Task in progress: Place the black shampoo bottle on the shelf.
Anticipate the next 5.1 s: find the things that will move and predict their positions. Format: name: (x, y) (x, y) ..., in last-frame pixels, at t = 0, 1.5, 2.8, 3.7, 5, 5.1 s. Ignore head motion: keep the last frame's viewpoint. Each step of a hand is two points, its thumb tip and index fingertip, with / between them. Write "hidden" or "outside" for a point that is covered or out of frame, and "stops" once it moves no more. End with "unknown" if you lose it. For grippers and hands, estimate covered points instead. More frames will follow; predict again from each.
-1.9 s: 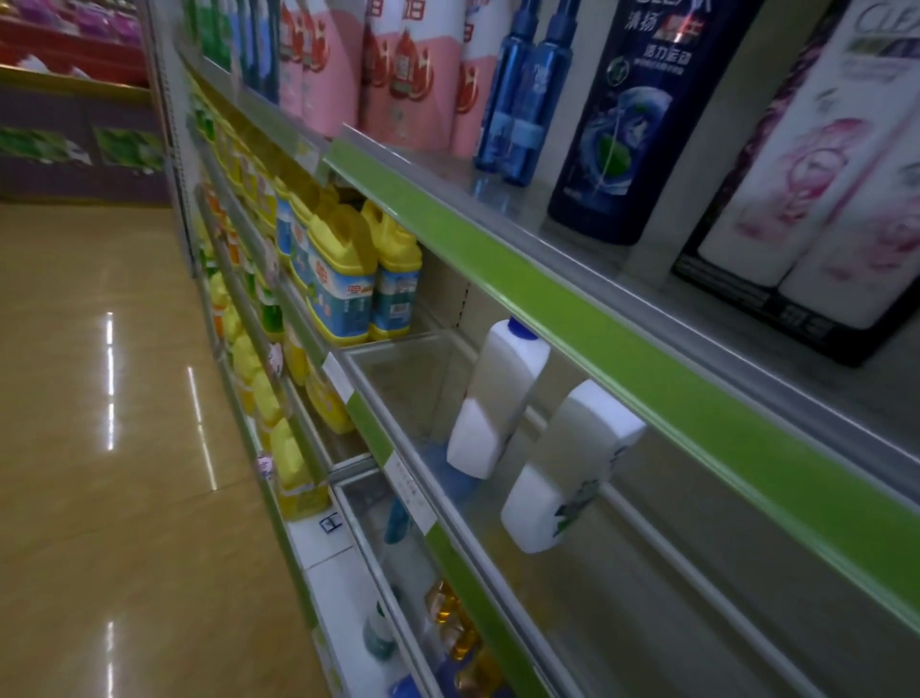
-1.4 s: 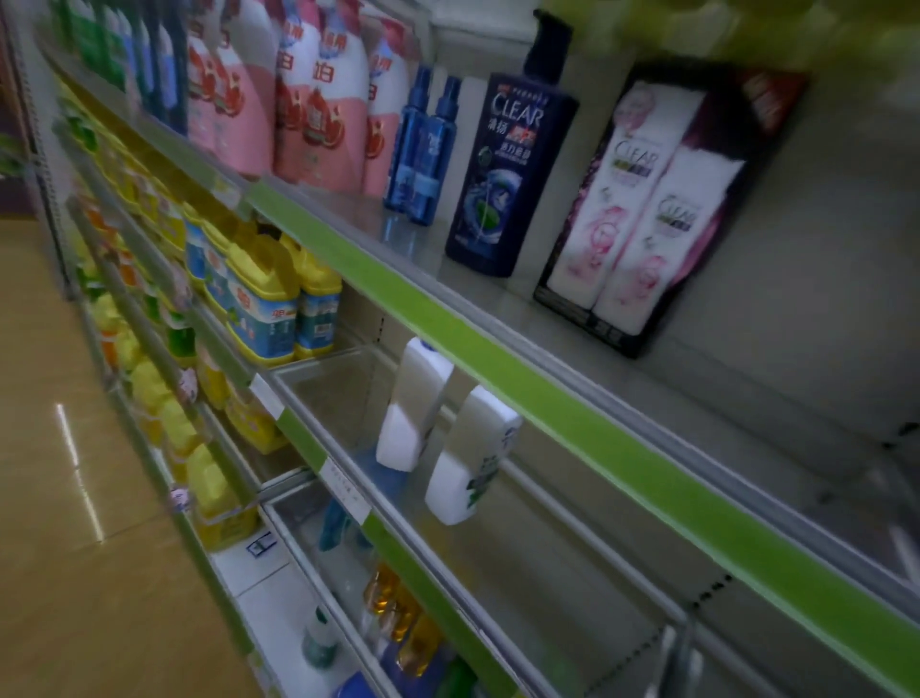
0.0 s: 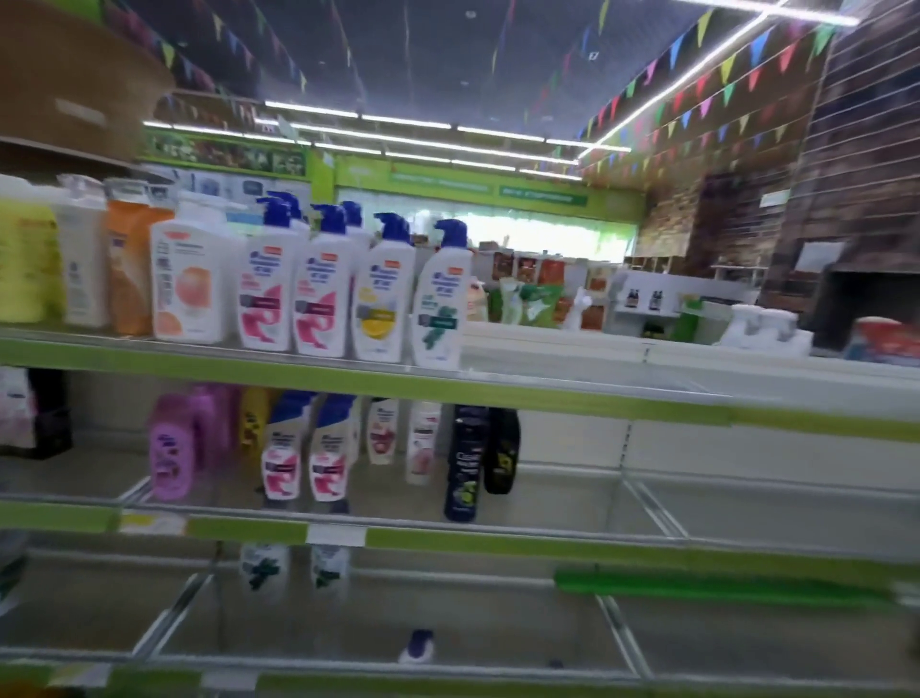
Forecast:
black shampoo bottle with gold logo: hidden hidden (471, 475) (488, 475) (520, 473) (526, 471)

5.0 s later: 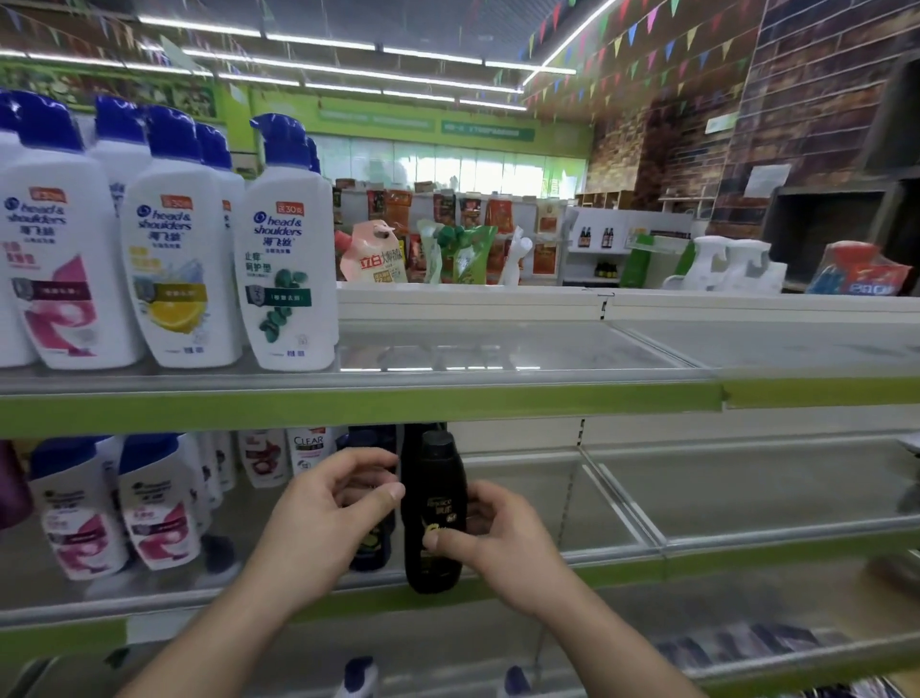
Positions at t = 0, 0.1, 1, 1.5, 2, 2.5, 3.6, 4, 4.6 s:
left hand: (398, 491)/(400, 463) (392, 491)/(394, 466) (360, 507)/(360, 489) (354, 507)/(355, 492) (325, 510)/(323, 497) (278, 522)/(281, 513) (282, 515)/(285, 506) (288, 517)/(294, 507) (241, 539)/(244, 527)
right hand: (429, 541)/(438, 501) (435, 532)/(444, 495) (421, 522)/(432, 488) (421, 521)/(435, 485) (481, 426)/(468, 442) (444, 412)/(411, 423) (498, 433)/(468, 449) (455, 440)/(422, 462) (445, 412)/(431, 435)

